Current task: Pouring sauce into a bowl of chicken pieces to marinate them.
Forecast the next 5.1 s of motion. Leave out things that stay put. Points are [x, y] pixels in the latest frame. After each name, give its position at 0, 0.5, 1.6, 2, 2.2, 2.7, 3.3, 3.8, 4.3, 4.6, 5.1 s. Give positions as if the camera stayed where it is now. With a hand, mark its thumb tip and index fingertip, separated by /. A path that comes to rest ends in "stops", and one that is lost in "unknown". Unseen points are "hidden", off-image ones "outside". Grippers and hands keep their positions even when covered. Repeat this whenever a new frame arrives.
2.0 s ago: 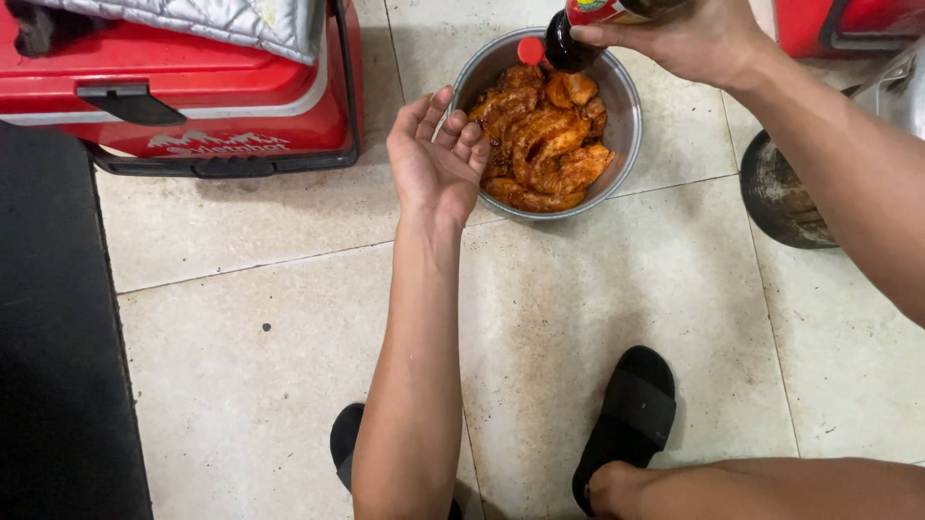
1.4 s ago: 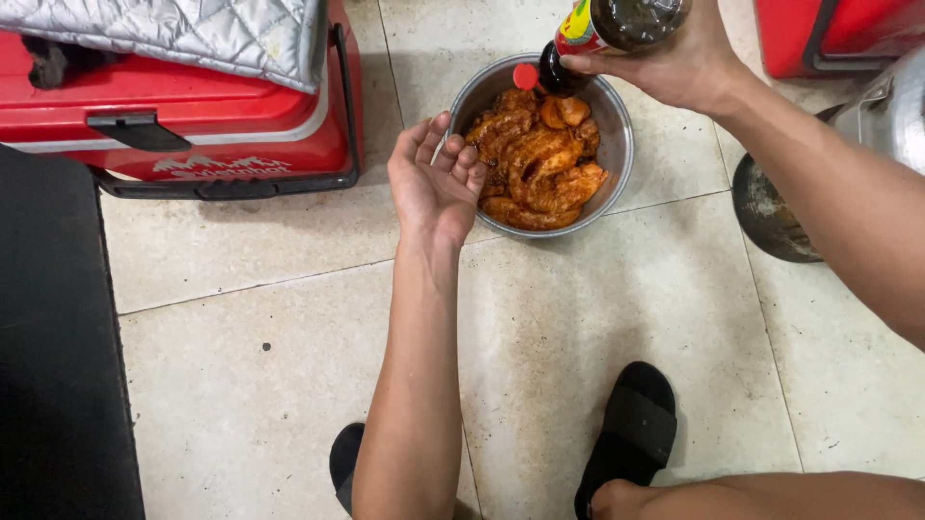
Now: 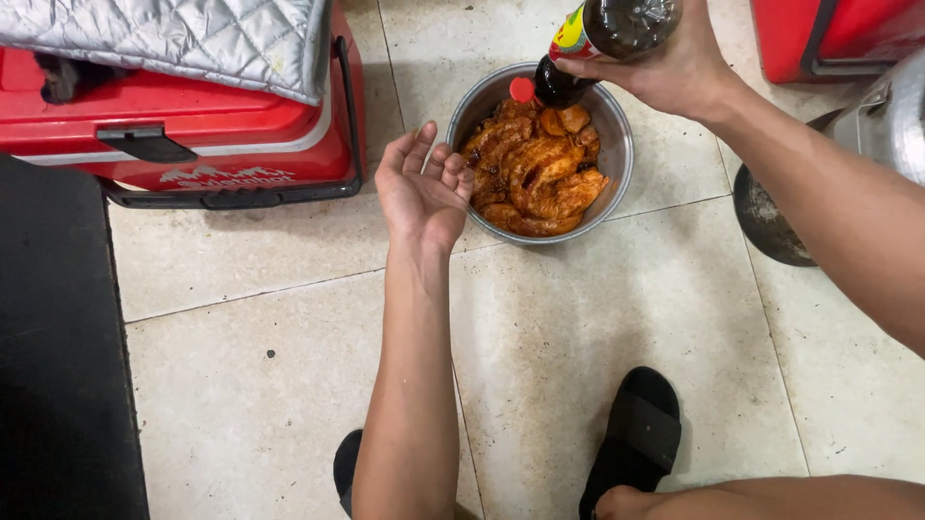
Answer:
dark sauce bottle with red and yellow label: [590, 39] [583, 40] [607, 80] [593, 127] [582, 128] [570, 134] stops
bottle top with red flip cap: [533, 94] [531, 89] [541, 158] [527, 202] [518, 197] [515, 195] [521, 195] stops
thin toothpick: [428, 156] [428, 156] [423, 158] [423, 167] [423, 175] [427, 175] stops
left hand: [408, 136]/[431, 129] [410, 136]/[432, 129] [407, 137]/[429, 132] [410, 148]/[429, 144] [410, 157]/[427, 154] [415, 158]/[431, 157] stops
right hand: [571, 69]/[593, 37] [566, 68]/[586, 36] [576, 122]/[586, 76] [563, 171]/[568, 116] [553, 172]/[558, 121] [549, 173]/[550, 119] [551, 171]/[552, 123] stops

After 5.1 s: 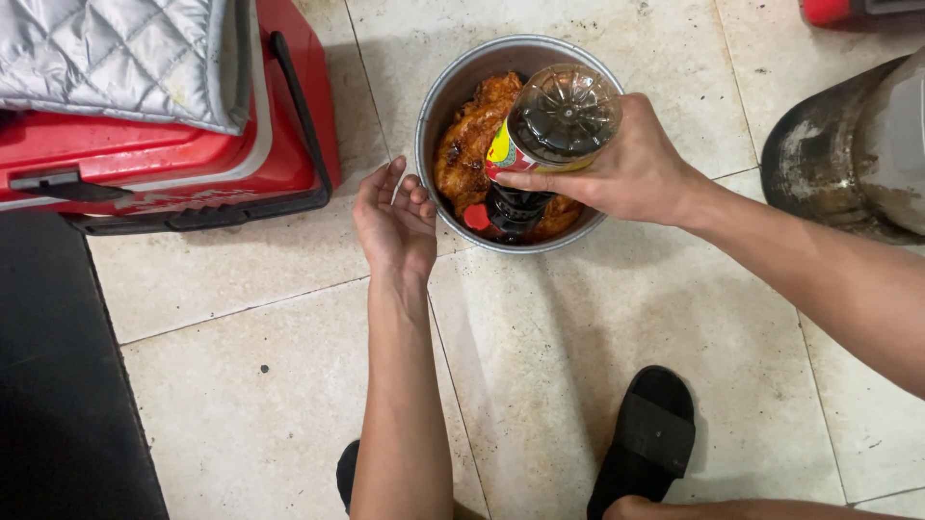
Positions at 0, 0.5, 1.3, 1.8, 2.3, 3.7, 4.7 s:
dark sauce bottle with red and yellow label: [545, 142] [547, 142] [543, 138] [524, 87] [514, 94] stops
bottle top with red flip cap: [488, 222] [492, 223] [493, 227] [448, 187] [443, 181] [446, 190] [446, 190]
right hand: [528, 182]/[520, 128] [531, 179]/[521, 123] [516, 186]/[517, 133] [481, 121]/[492, 89] stops

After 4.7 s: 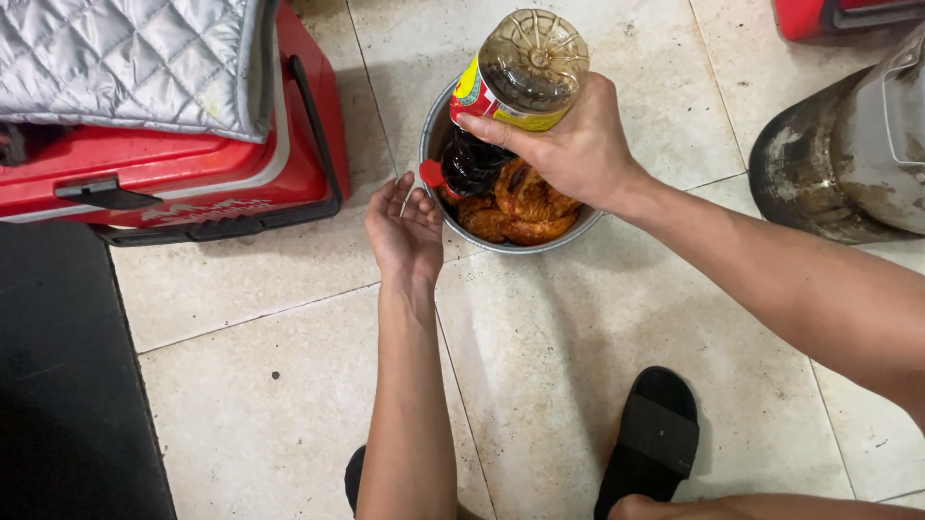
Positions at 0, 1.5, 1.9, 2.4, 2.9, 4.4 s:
dark sauce bottle with red and yellow label: [506, 98] [513, 73] [512, 73] [517, 69] [635, 35] [572, 29]
bottle top with red flip cap: [444, 185] [448, 174] [448, 174] [451, 175] [519, 133] [507, 104]
right hand: [472, 126]/[480, 94] [477, 97]/[486, 65] [477, 99]/[483, 68] [479, 94]/[485, 60] [608, 31]/[617, 16] [536, 55]/[555, 14]

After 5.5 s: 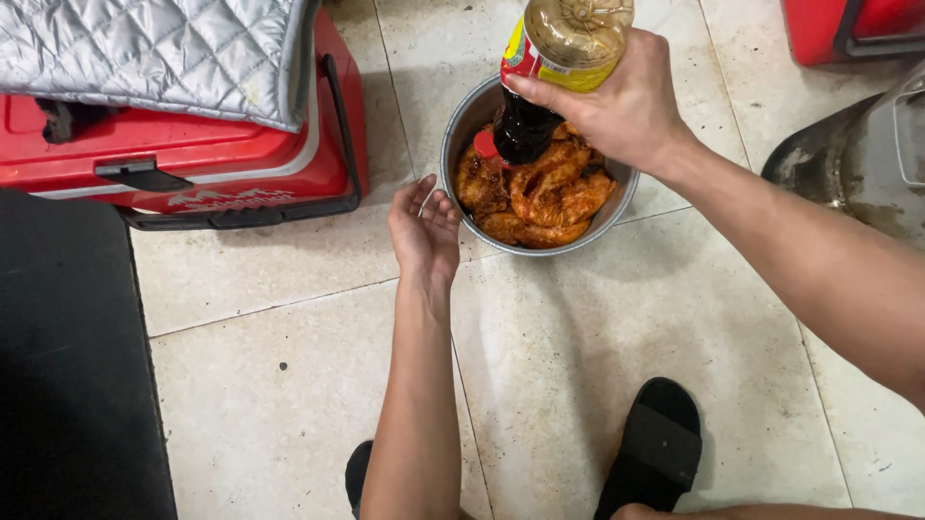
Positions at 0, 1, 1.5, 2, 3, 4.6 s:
dark sauce bottle with red and yellow label: [552, 65] [667, 116] [565, 171] hidden hidden hidden
bottle top with red flip cap: [497, 150] [609, 123] [536, 277] hidden hidden hidden
left hand: [412, 184]/[432, 180] [534, 170]/[544, 170] [679, 130]/[513, 40] unknown
right hand: [518, 89]/[529, 56] [703, 82]/[672, 92] [619, 144]/[546, 169] unknown

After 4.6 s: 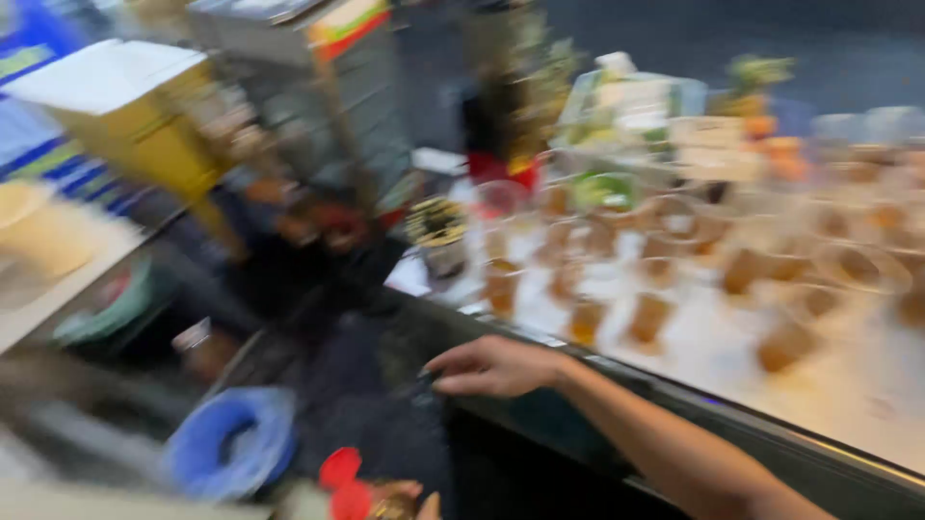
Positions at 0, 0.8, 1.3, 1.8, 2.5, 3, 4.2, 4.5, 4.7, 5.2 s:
dark sauce bottle with red and yellow label: [390, 506] hidden hidden hidden [616, 456] [831, 448] [839, 457] [846, 456] [846, 456] [853, 454]
bottle top with red flip cap: [350, 501] hidden hidden hidden [614, 411] [841, 395] [851, 403] [863, 408] [858, 407] [873, 413]
long knife with wooden handle: hidden outside outside [212, 313] [773, 329] [882, 427] [878, 468] [880, 470] [840, 450] [815, 430]
left hand: [474, 469]/[453, 455] outside unknown
right hand: [446, 389]/[428, 373] [20, 445]/outside outside [251, 344]/[262, 337] [733, 405]/[747, 371] outside outside outside outside outside

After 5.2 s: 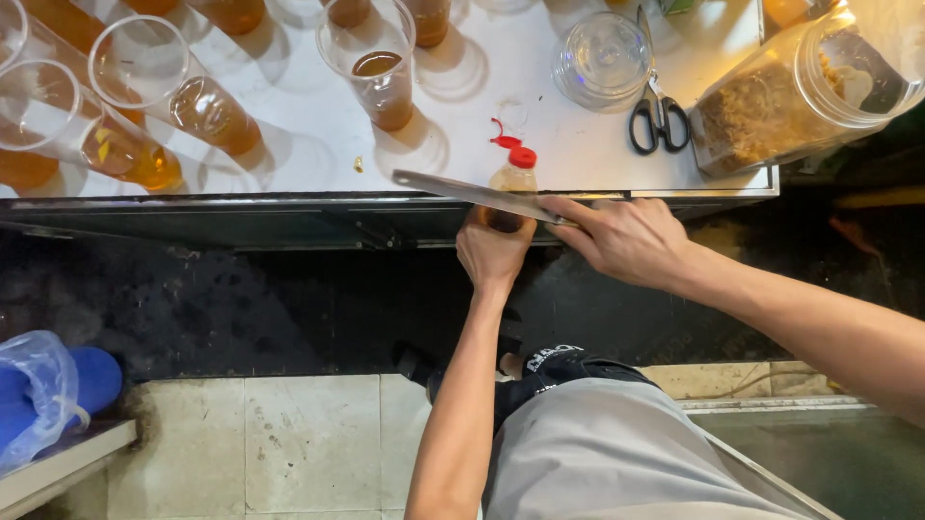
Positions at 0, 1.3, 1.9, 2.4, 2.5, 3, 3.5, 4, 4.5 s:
dark sauce bottle with red and yellow label: [506, 214] [501, 214] [507, 251] [552, 305] [572, 355] outside outside outside outside
bottle top with red flip cap: [522, 159] [497, 139] [505, 206] [570, 279] [578, 329] outside outside outside outside
long knife with wooden handle: [484, 195] [489, 191] [540, 85] [559, 93] [559, 93] [559, 93] hidden hidden hidden
left hand: [534, 206]/[505, 195] [529, 215]/[508, 208] [537, 256]/[522, 243] [573, 339]/[592, 297] [591, 399]/[620, 360] outside outside outside outside
right hand: [570, 236]/[558, 198] [566, 218]/[550, 184] [585, 152]/[591, 110] [510, 370]/[552, 281] [523, 400]/[590, 326] outside outside outside outside

